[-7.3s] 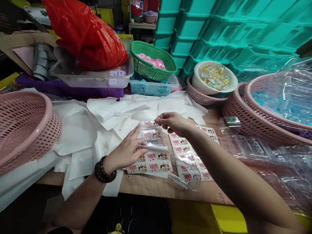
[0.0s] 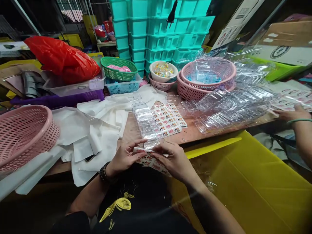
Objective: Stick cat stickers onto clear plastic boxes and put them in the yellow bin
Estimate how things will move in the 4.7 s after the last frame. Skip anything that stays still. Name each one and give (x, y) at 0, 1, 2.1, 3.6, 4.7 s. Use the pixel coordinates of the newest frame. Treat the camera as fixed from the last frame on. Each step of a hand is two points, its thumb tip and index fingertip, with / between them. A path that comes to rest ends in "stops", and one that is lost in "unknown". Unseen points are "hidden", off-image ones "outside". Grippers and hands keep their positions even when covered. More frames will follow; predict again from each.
partly used cat sticker sheet: (152, 161) (148, 156) (154, 149) (145, 165) (152, 145)
left hand: (147, 154)/(147, 142) (148, 153)/(148, 160) (148, 150)/(149, 151) (144, 156)/(143, 159) (145, 136)/(144, 137)
right hand: (150, 153)/(151, 155) (159, 155)/(149, 150) (153, 127)/(157, 131) (165, 154)/(158, 153) (145, 111)/(149, 115)

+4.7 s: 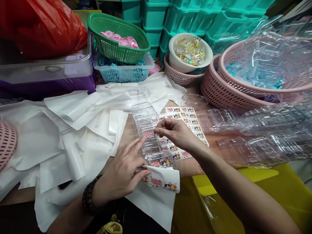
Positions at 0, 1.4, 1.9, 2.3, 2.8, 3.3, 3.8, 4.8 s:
partly used cat sticker sheet: (155, 192) (147, 222) outside (151, 178) (152, 171) (154, 172) (158, 178) (150, 223)
left hand: (145, 169)/(143, 169) (147, 193)/(148, 182) (146, 196)/(140, 195) (147, 151)/(145, 152) (146, 147)/(139, 152) (147, 148)/(143, 151) (139, 152)/(141, 145) (153, 187)/(140, 184)
right hand: (151, 128)/(157, 132) (152, 194)/(152, 192) outside/(155, 230) (151, 115)/(161, 119) (145, 116)/(155, 118) (149, 118)/(154, 119) (164, 161)/(168, 154) (173, 175)/(165, 172)

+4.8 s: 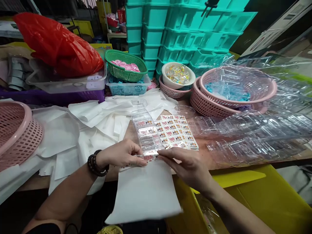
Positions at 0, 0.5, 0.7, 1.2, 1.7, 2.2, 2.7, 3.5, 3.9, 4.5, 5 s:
partly used cat sticker sheet: (145, 189) (140, 154) (140, 149) (139, 152) (136, 151) (142, 157) (143, 182) (134, 151) (135, 145) stops
left hand: (148, 165)/(139, 166) (137, 138)/(136, 140) (139, 137)/(138, 138) (140, 138)/(138, 139) (139, 136)/(138, 136) (136, 137)/(137, 132) (142, 152)/(142, 140) (136, 131)/(136, 132) (139, 127)/(136, 130) (140, 128)/(138, 129) (139, 127)/(136, 129)
right hand: (162, 155)/(157, 154) (159, 114)/(160, 117) (144, 110)/(148, 112) (140, 111)/(145, 114) (144, 114)/(148, 112) (150, 140)/(150, 142) (146, 150)/(147, 151) (147, 106)/(151, 108) (142, 108)/(143, 106) (141, 108)/(142, 109) (142, 110)/(141, 110)

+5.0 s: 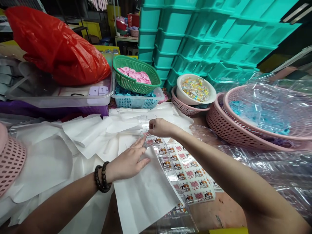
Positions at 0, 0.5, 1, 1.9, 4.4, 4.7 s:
partly used cat sticker sheet: (144, 190) (139, 214) outside outside hidden hidden
row of clear plastic boxes: (167, 169) (167, 169) (162, 178) (159, 177) (156, 177) (156, 179)
left hand: (149, 161)/(144, 163) (135, 182)/(139, 175) outside (142, 229)/outside unknown
right hand: (151, 132)/(149, 131) (189, 146)/(187, 156) (182, 201)/(171, 183) (158, 170)/(163, 153) (163, 161)/(173, 163) (186, 167)/(201, 167)

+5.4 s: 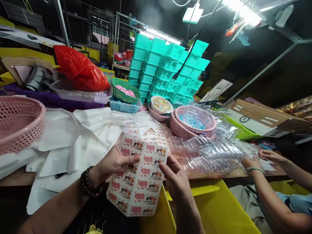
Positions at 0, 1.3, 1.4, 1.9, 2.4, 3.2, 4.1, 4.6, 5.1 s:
full cat sticker sheet: (136, 175) (100, 204) (102, 203) (108, 198) (107, 196) (108, 186) (121, 153) (122, 157) (120, 157)
row of clear plastic boxes: (132, 129) (132, 129) (132, 129) (132, 129) (132, 129) (132, 129) (132, 129) (132, 129) (136, 134)
left hand: (141, 156)/(143, 148) (118, 181)/(116, 183) (117, 183)/(116, 183) (118, 184)/(116, 185) (119, 178)/(117, 180) (120, 162)/(111, 171) (127, 153)/(127, 146) (127, 157)/(130, 147) (127, 159)/(128, 147)
right hand: (159, 163)/(156, 157) (120, 183)/(122, 187) (121, 180)/(123, 185) (121, 182)/(123, 187) (120, 179)/(119, 177) (116, 206)/(102, 204) (138, 140)/(140, 144) (136, 142)/(138, 145) (140, 157)/(141, 160)

